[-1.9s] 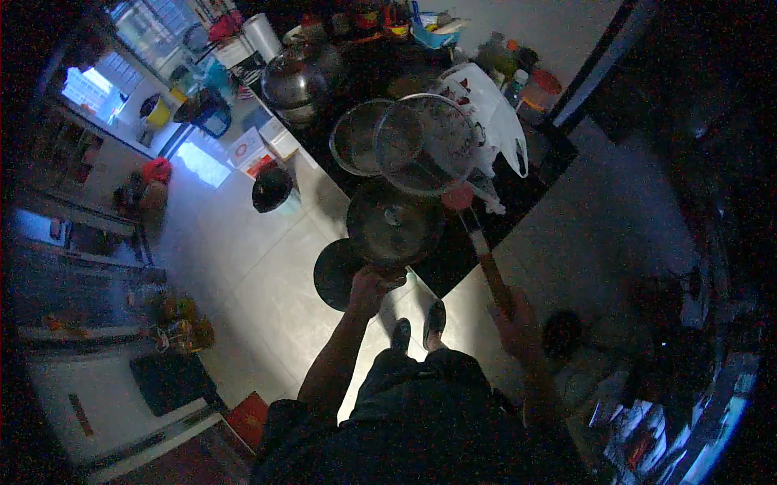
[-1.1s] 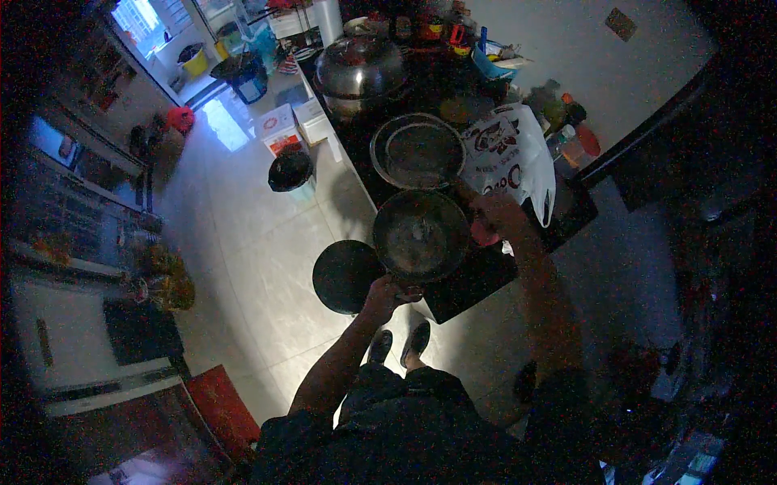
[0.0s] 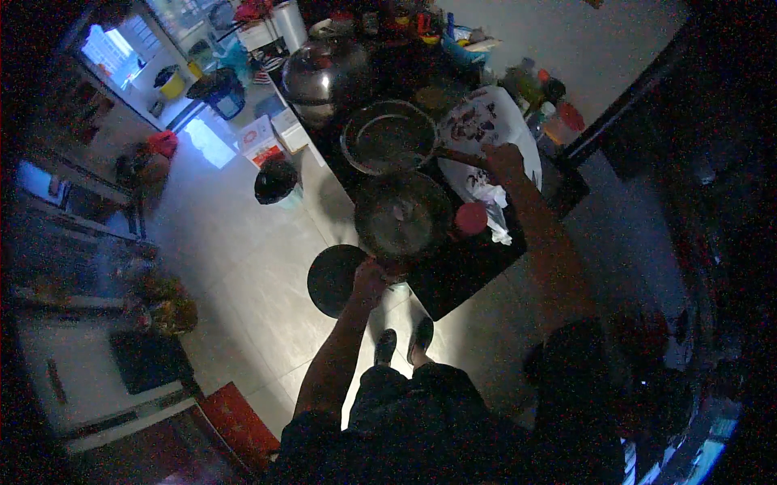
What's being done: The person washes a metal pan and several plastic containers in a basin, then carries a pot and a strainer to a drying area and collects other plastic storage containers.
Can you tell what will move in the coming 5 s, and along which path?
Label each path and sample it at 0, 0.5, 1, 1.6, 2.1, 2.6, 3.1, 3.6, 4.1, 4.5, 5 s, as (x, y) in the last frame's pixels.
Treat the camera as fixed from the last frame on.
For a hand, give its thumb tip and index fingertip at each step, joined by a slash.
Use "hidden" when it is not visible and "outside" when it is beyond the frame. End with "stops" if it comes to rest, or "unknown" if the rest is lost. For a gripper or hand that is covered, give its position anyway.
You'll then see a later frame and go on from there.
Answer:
wire mesh strainer with wooden handle: (396, 139) (377, 139) (397, 145) hidden hidden hidden hidden hidden hidden hidden hidden
left hand: (376, 265)/(385, 254) (392, 264)/(399, 260) (349, 309)/(357, 309) (396, 330)/(395, 329) outside outside outside outside outside outside outside
right hand: (483, 160)/(478, 148) (473, 171)/(481, 164) (495, 263)/(499, 261) (391, 467)/(382, 465) (297, 466)/(293, 465) (319, 466)/(317, 460) outside outside outside outside outside/(349, 478)

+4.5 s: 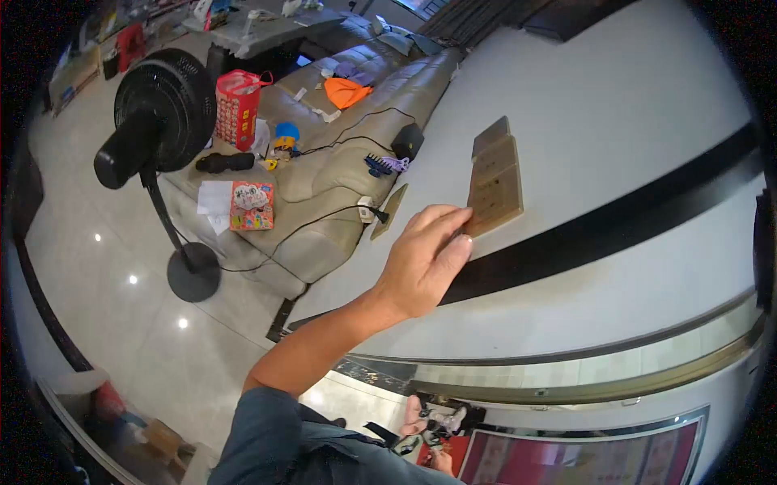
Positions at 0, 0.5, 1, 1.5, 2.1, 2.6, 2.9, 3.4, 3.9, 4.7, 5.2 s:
cart with blue plastic baskets: (455, 223) (455, 223) (455, 223) (455, 223) (455, 223) (455, 223) (455, 223) (455, 223) (455, 226) (450, 227) (441, 231)
left hand: (462, 243)/(466, 213) (319, 290)/(314, 278) (296, 412)/(293, 418) (372, 392)/(367, 393) (448, 318)/(441, 317) (472, 281)/(465, 278) (477, 255)/(465, 258) (475, 253)/(468, 263) (469, 256)/(469, 264) (464, 260)/(458, 271) (455, 271)/(451, 281)
right hand: (433, 450)/(427, 457) (408, 437)/(401, 440) (416, 445)/(415, 449) (443, 451)/(439, 453) (464, 418)/(460, 420) (497, 314)/(492, 318) (501, 306)/(498, 308) (513, 310)/(510, 312) (520, 275)/(517, 277) (530, 264)/(528, 266) (529, 241)/(527, 244)

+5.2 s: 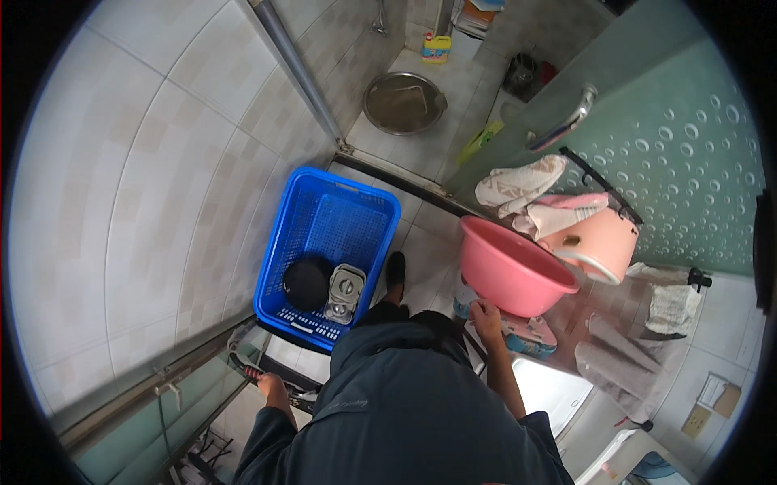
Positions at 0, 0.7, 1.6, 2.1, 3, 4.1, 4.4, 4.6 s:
cart with blue plastic baskets: (328, 261) (319, 275) stops
left hand: (260, 370)/(264, 376) (329, 303)/(328, 307) (334, 178)/(336, 182) (311, 116)/(313, 122) (383, 88)/(382, 93) (454, 46)/(457, 54) (457, 41)/(462, 55) (453, 37)/(461, 43)
right hand: (474, 303)/(471, 307) (490, 224)/(489, 227) (443, 112)/(444, 116) (473, 138)/(474, 144) (517, 85)/(515, 90) (513, 37)/(511, 43) (513, 22)/(511, 25) (502, 18)/(501, 21)

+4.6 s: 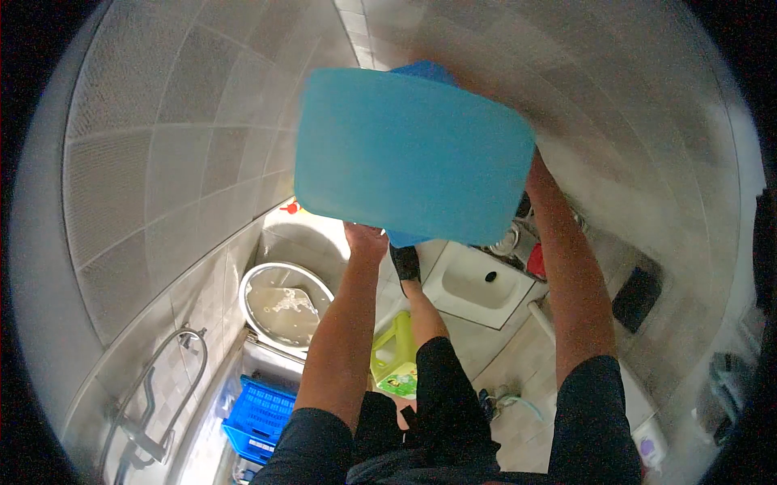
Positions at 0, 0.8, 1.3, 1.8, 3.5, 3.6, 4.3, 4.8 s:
stack of plastic containers with blue lids: (410, 156) (448, 154) (448, 155) (439, 223) outside outside outside outside
left hand: (344, 205)/(369, 197) (358, 197)/(381, 179) (351, 194)/(378, 175) (355, 228)/(380, 212) (282, 418)/(288, 391) (285, 421)/(288, 396) (293, 461)/(280, 441) outside/(268, 480)
right hand: (494, 128)/(491, 120) (493, 106)/(492, 99) (485, 103)/(485, 96) (496, 143)/(491, 134) outside outside outside outside

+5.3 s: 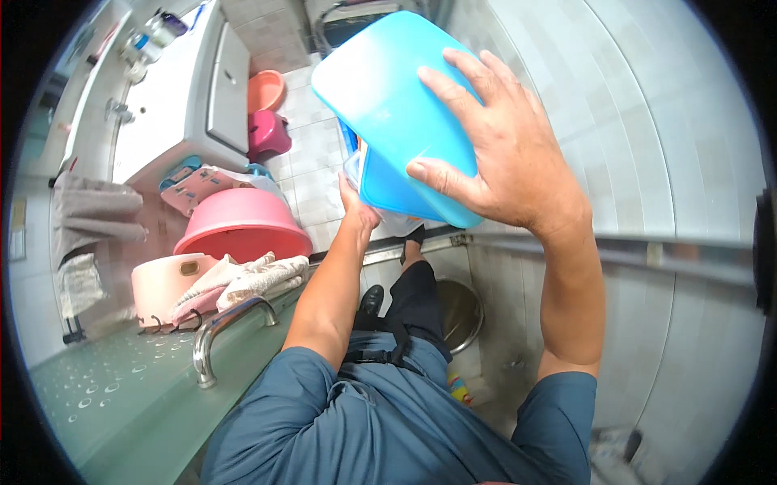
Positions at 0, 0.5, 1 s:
stack of plastic containers with blue lids: (404, 125) (394, 48) (318, 1)
left hand: (345, 167)/(374, 153) (322, 133)/(352, 114) (268, 101)/(295, 78)
right hand: (425, 163)/(436, 76) (425, 15)/outside outside

